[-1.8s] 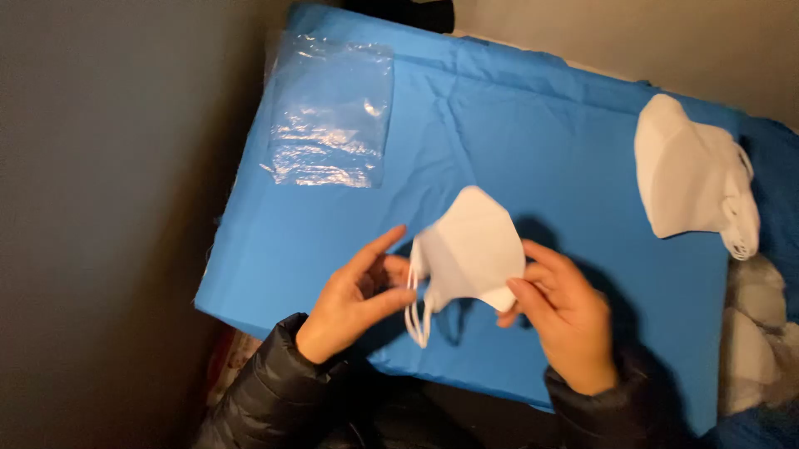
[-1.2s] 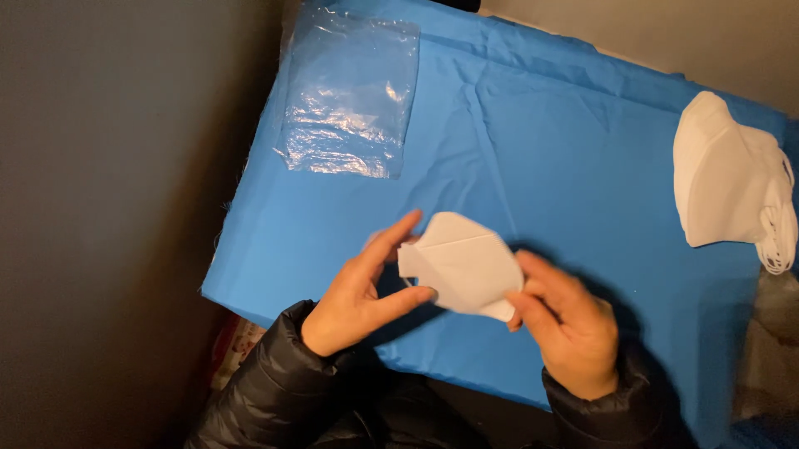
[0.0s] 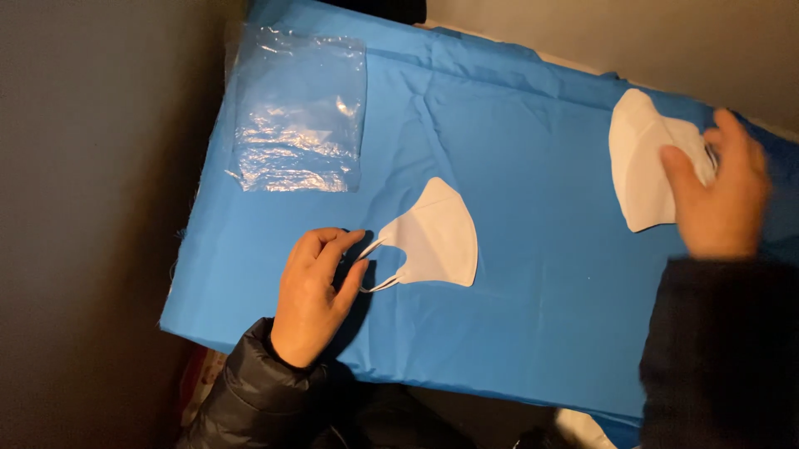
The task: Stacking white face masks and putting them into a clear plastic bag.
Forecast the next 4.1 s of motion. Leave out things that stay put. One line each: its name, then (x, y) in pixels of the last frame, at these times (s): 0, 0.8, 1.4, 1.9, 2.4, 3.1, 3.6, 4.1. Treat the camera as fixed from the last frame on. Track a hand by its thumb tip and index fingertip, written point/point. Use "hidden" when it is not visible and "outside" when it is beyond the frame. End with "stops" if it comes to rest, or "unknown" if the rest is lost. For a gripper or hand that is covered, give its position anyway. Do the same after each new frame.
pile of white face masks: (652, 162) (623, 202) stops
white face mask: hidden hidden (630, 219) (640, 219) (760, 232) (626, 207) stops
left hand: (364, 267)/(360, 234) (357, 265)/(358, 236) (351, 258)/(355, 237) (333, 250)/(339, 233) (341, 254)/(348, 239) stops
right hand: (669, 158)/(725, 118) (574, 176)/(619, 131) (587, 257)/(619, 223) (653, 265)/(656, 233) (736, 216)/(754, 196) (589, 244)/(609, 221) (590, 248)/(612, 223) (589, 237)/(612, 220)

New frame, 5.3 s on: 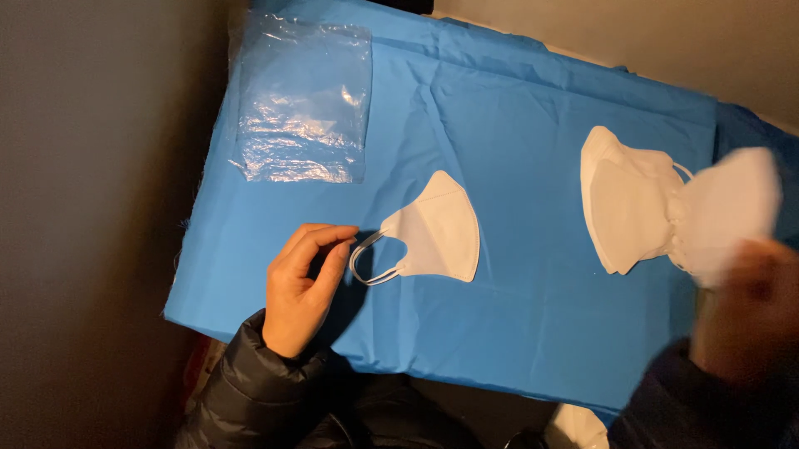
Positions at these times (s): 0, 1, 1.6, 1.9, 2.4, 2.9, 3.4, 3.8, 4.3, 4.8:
white face mask: (729, 215) (447, 230) (441, 231) (443, 231) (443, 231) (443, 231) hidden hidden hidden hidden
white face mask: hidden (639, 211) (639, 211) (639, 211) (639, 211) (675, 246) (454, 234) (440, 229) (440, 232) (446, 232)
left hand: (349, 250)/(355, 235) (371, 254)/(381, 235) (367, 246)/(374, 238) (377, 255)/(377, 236) (367, 253)/(367, 232) (368, 263)/(364, 227) (370, 260)/(370, 224) (370, 253)/(377, 230) (373, 253)/(379, 232) (377, 256)/(373, 231)
right hand: (749, 246)/(742, 248) (494, 230)/(483, 209) (491, 229)/(468, 218) (493, 231)/(474, 218) (598, 248)/(628, 222) (696, 311)/(682, 316) (504, 259)/(512, 219) (490, 234)/(471, 212) (490, 235)/(470, 224) (602, 237)/(645, 205)

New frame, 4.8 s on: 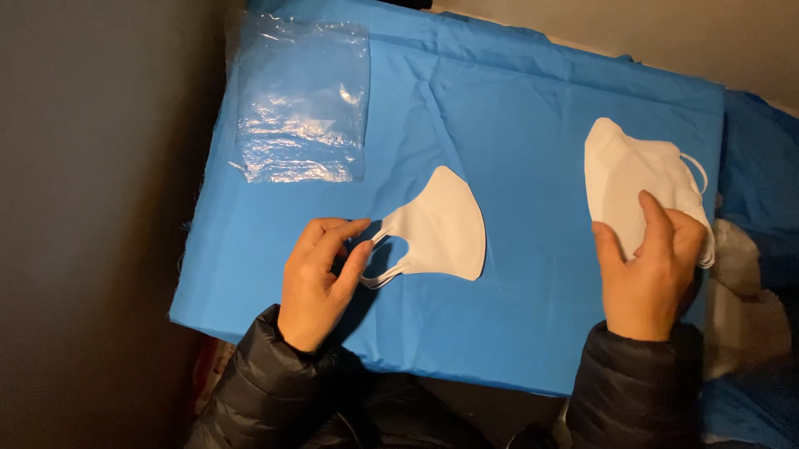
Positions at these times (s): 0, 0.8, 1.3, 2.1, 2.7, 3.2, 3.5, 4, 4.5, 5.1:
white face mask: (639, 196) (640, 201) (580, 272) (427, 227) (435, 229) stops
white face mask: hidden hidden (634, 195) (634, 195) (634, 195) (634, 195) (635, 199) (637, 200) (660, 212) (476, 275)
left hand: (370, 251)/(366, 227) (367, 249)/(365, 227) (386, 292)/(370, 213) (366, 252)/(375, 231) (378, 253)/(372, 227) (366, 246)/(362, 225) (365, 247)/(361, 226) (365, 248)/(361, 227) (364, 248)/(362, 227) (402, 301)/(392, 229)
right hand: (599, 227)/(642, 194) (602, 240)/(634, 208) (628, 298)/(636, 274) (479, 233)/(468, 211) (481, 239)/(476, 221) (592, 234)/(634, 202) (596, 236)/(630, 206) (600, 236)/(630, 207) (659, 242)/(661, 232) (529, 291)/(532, 275)

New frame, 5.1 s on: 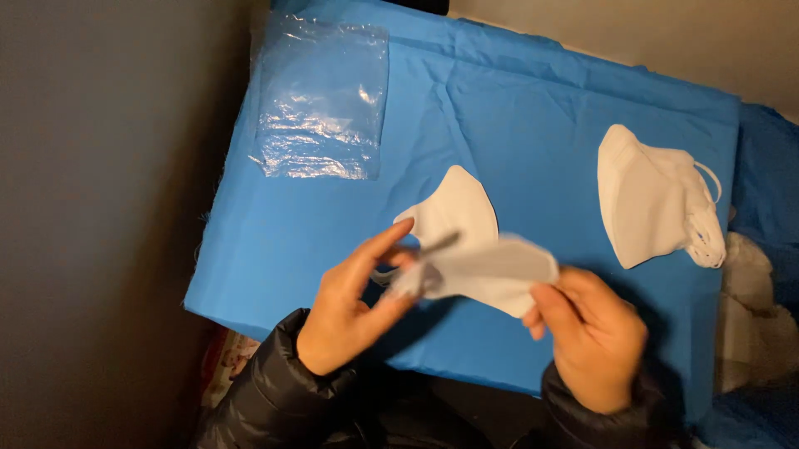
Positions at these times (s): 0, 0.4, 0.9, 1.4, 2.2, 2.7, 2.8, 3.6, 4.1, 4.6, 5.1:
white face mask: (489, 273) (455, 223) (446, 225) (450, 226) (450, 226) (450, 226) (450, 226) hidden hidden hidden hidden
white face mask: (652, 203) (652, 203) (652, 203) (652, 203) (652, 203) (680, 214) (647, 225) (449, 226) (445, 226) (453, 228) (453, 228)
left hand: (413, 297)/(405, 225) (380, 251)/(384, 222) (378, 252)/(382, 230) (391, 248)/(384, 230) (369, 242)/(372, 227) (367, 243)/(371, 226) (376, 250)/(377, 223) (377, 254)/(385, 228) (376, 248)/(384, 230) (384, 245)/(378, 220) (373, 242)/(372, 223)
right hand: (540, 292)/(543, 276) (502, 239)/(496, 210) (490, 233)/(475, 218) (490, 241)/(487, 221) (610, 243)/(642, 213) (695, 260)/(710, 248) (684, 274)/(702, 266) (493, 237)/(488, 207) (488, 239)/(471, 220) (561, 234)/(573, 207) (608, 246)/(644, 218)

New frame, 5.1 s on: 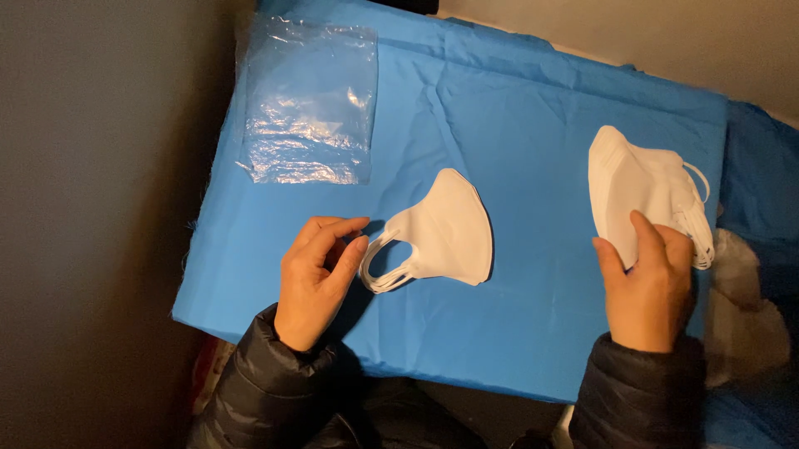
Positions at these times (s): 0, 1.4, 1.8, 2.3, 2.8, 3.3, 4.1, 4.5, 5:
white face mask: (639, 203) (453, 235) (448, 235) (458, 233) (458, 233) (458, 233) (458, 233) hidden hidden
white face mask: hidden (647, 208) (647, 208) (647, 208) (647, 208) (648, 207) (541, 297) (467, 238) (456, 239)
left hand: (366, 245)/(365, 227) (379, 259)/(380, 225) (384, 264)/(384, 231) (386, 267)/(384, 236) (377, 251)/(373, 227) (375, 248)/(371, 226) (431, 336)/(405, 214) (390, 266)/(392, 235) (395, 264)/(392, 235)
right hand: (600, 245)/(635, 217) (504, 255)/(509, 220) (488, 252)/(474, 229) (487, 262)/(480, 239) (602, 243)/(649, 210) (603, 246)/(634, 216) (587, 340)/(606, 325) (506, 265)/(518, 227) (498, 250)/(485, 226)

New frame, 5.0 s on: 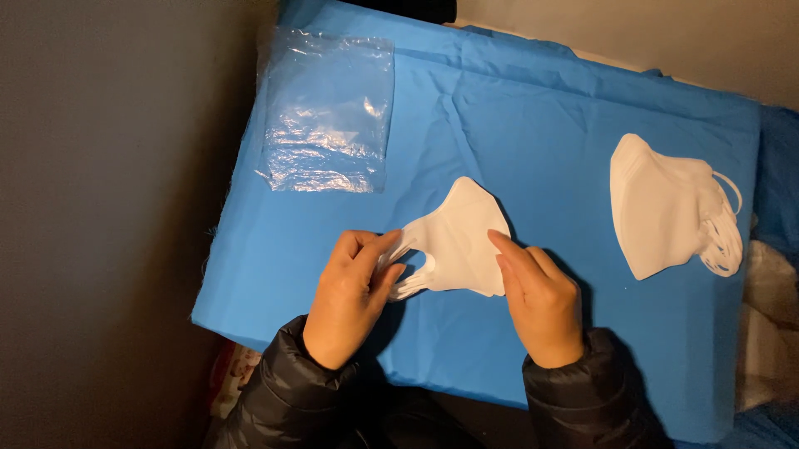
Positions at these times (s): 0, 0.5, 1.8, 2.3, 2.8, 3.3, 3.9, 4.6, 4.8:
white face mask: (664, 211) (664, 211) (668, 211) (488, 280) (461, 240) (456, 241) (464, 242) stops
white face mask: hidden hidden hidden (661, 210) (661, 210) (661, 210) (661, 210) (660, 210) (687, 220)
left hand: (400, 266)/(397, 237) (390, 256)/(393, 240) (376, 258)/(380, 235) (433, 326)/(416, 238) (390, 266)/(396, 236) (387, 270)/(393, 236) (385, 254)/(387, 230) (370, 245)/(378, 229) (361, 242)/(367, 227)
right hand: (503, 252)/(489, 229) (502, 254)/(484, 233) (665, 259)/(673, 242) (543, 328)/(567, 288) (505, 266)/(505, 235) (498, 265)/(489, 239) (623, 257)/(646, 224) (646, 255)/(657, 227) (695, 270)/(705, 233)

